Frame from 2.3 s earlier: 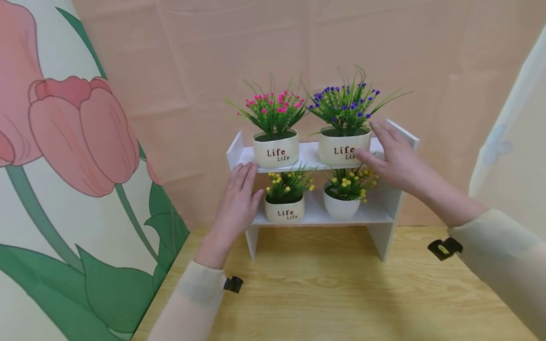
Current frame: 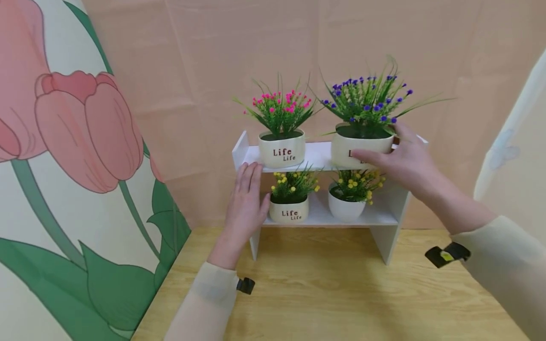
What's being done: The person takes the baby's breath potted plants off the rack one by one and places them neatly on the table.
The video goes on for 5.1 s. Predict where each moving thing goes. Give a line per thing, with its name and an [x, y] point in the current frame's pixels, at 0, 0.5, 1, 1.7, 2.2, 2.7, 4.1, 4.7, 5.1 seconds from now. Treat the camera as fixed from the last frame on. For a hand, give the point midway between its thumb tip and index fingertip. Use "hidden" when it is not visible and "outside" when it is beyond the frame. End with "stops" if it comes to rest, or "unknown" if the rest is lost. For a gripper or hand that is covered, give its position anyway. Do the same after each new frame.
purple-flowered plant in cream Life pot: [363, 131] [383, 146] [400, 175] [425, 221] [442, 243] hidden [452, 277] [454, 275] [452, 281]
right hand: [373, 138] [391, 153] [413, 177] [436, 224] [453, 243] unknown

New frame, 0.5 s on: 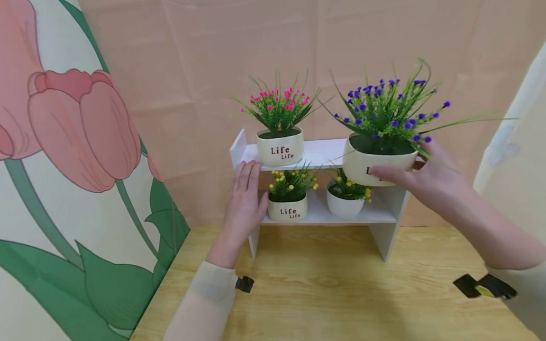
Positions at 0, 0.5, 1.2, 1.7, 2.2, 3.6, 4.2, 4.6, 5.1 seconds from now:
purple-flowered plant in cream Life pot: [381, 144] [399, 174] [424, 220] [441, 242] hidden [452, 275] [453, 274] [451, 279] [451, 279]
right hand: [390, 151] [413, 175] [436, 222] [453, 241] unknown

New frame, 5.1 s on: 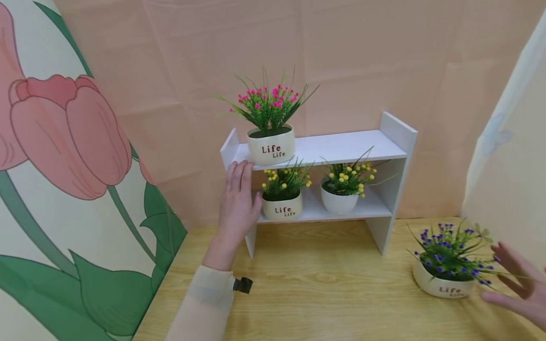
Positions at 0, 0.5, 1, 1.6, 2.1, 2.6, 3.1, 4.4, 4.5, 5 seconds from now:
right hand: [503, 266] [502, 249] [471, 221] [408, 191] [359, 165] [325, 147] [306, 139] [285, 135] [285, 135] [280, 136]

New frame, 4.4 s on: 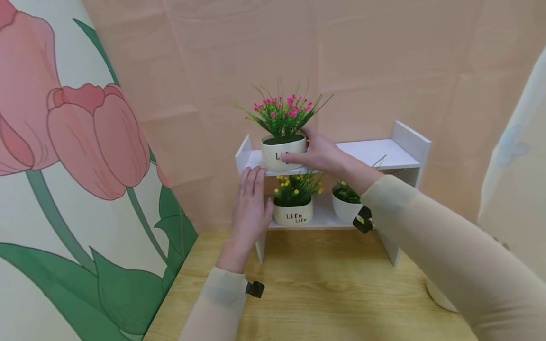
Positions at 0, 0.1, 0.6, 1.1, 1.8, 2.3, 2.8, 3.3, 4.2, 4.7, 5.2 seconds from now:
pink-flowered plant in cream Life pot: [283, 138] [283, 138] [283, 138] [283, 138] [289, 132] [301, 129] [318, 135] [337, 154] [375, 196] [390, 220] [388, 236]
right hand: [298, 142] [298, 142] [293, 142] [291, 144] [296, 137] [308, 136] [328, 141] [345, 162] [388, 197] [403, 226] [401, 243]

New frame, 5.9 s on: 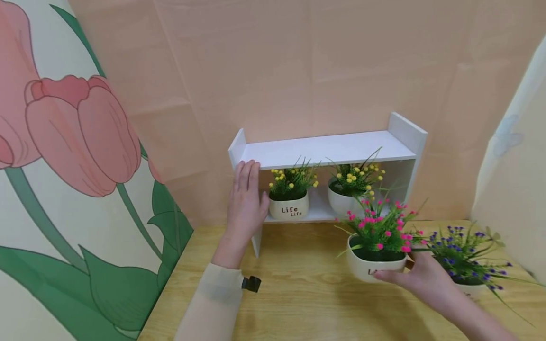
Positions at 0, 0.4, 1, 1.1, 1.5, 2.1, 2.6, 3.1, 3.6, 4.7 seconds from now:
pink-flowered plant in cream Life pot: [378, 252] [379, 259] [376, 262] [375, 263] [376, 266] [382, 271] [386, 274] stops
right hand: [389, 254] [390, 260] [386, 262] [385, 264] [385, 267] [389, 272] [403, 276] [408, 275] [423, 267] [387, 208]

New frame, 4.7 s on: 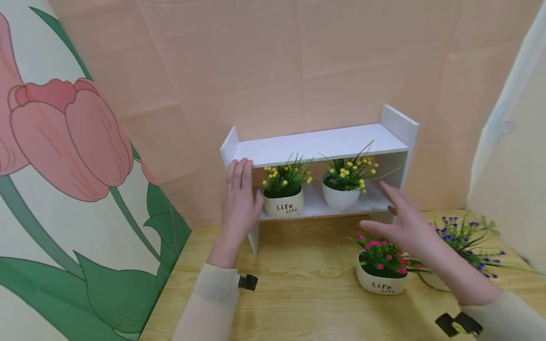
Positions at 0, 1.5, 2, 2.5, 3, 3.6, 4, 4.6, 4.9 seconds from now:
yellow-flowered plant in round white pot: [343, 187] [343, 187] [343, 187] [346, 194] [345, 203] [340, 214] [334, 228] [335, 237] [336, 239]
right hand: [381, 202] [357, 183] [355, 187] [363, 189] [362, 198] [349, 213] [341, 228] [342, 238] [344, 240]

